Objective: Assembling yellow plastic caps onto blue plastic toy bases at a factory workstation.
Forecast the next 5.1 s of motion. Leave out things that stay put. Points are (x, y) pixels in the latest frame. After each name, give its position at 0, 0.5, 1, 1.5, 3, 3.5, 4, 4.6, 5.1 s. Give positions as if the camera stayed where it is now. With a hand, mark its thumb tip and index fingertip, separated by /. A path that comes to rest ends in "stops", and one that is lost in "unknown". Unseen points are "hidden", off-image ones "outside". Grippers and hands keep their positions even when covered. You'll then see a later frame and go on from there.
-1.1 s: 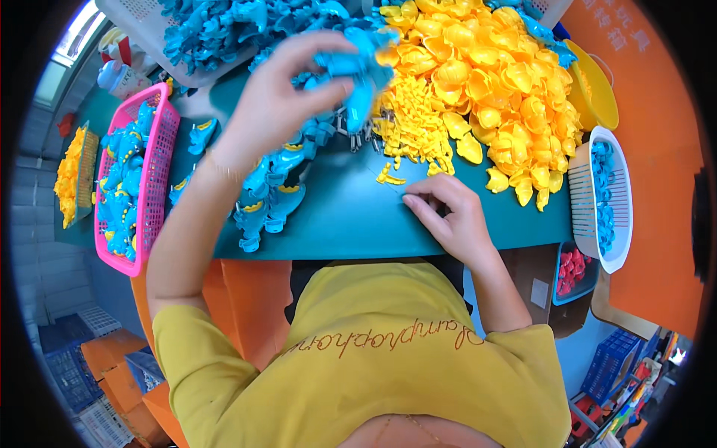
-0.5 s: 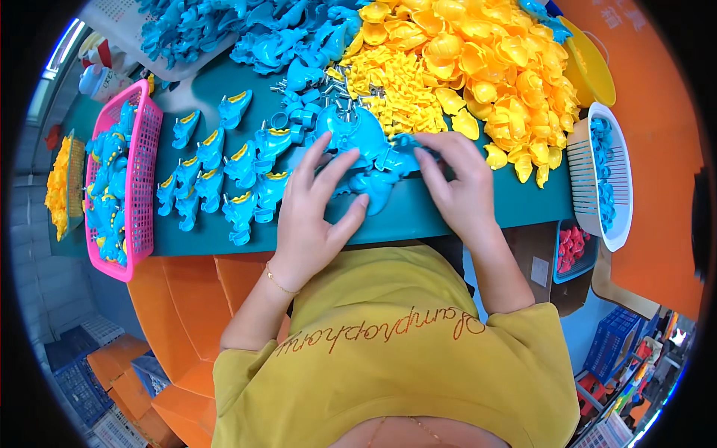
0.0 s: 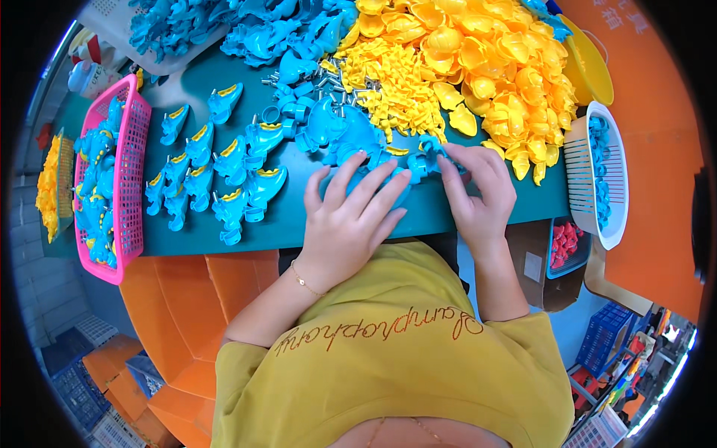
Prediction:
blue plastic toy base: hidden (382, 196) (356, 235) (366, 228) (353, 222) (356, 222) (364, 222) (362, 230) (361, 228)
blue plastic toy base: hidden (376, 161) (374, 170) (400, 174) (382, 183) stops
blue plastic toy base: (425, 160) (434, 188) hidden hidden (450, 167) stops
small yellow plastic strip: hidden hidden hidden hidden (353, 201) (354, 204) (369, 207) (372, 212) (374, 217)
small metal pin: hidden hidden hidden hidden hidden hidden hidden (374, 203) (349, 211)
left hand: (398, 216)/(408, 178) (381, 218)/(389, 195) (341, 258)/(355, 241) (365, 258)/(360, 235) (354, 250)/(363, 236) (356, 253)/(363, 237) (361, 254)/(361, 240) (357, 251)/(359, 243) (355, 251)/(359, 246)
right hand: (440, 161)/(446, 148) (444, 189)/(447, 174) (397, 200)/(388, 182) (419, 200)/(415, 188) (379, 225)/(357, 205) (390, 203)/(367, 188) (363, 99)/(355, 91) (366, 217)/(367, 213) (354, 211)/(362, 208)

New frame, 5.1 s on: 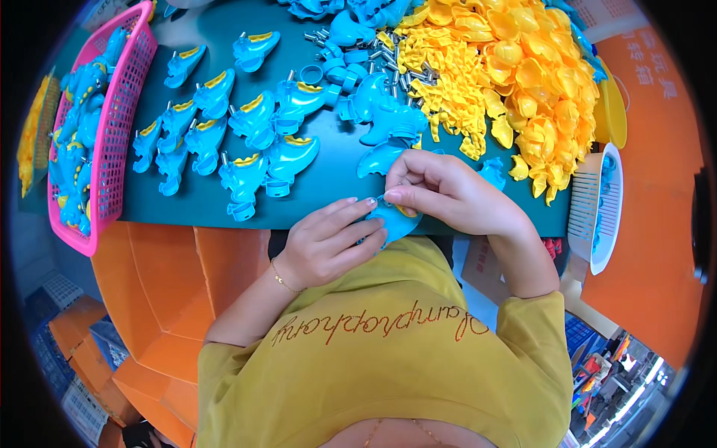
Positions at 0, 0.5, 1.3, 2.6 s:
blue plastic toy base: (393, 221) (375, 208) (226, 30) (226, 30)
blue plastic toy base: (379, 160) (379, 160) (379, 160) (380, 198)
small yellow plastic strip: (406, 211) (384, 194) (235, 16) (235, 16)
left hand: (371, 240)/(378, 236) (346, 235)/(352, 225) (309, 118)/(339, 98) (366, 233)/(386, 213)
right hand: (388, 201)/(395, 199) (415, 189)/(405, 155) (477, 188)/(475, 176) (398, 193)/(395, 181)

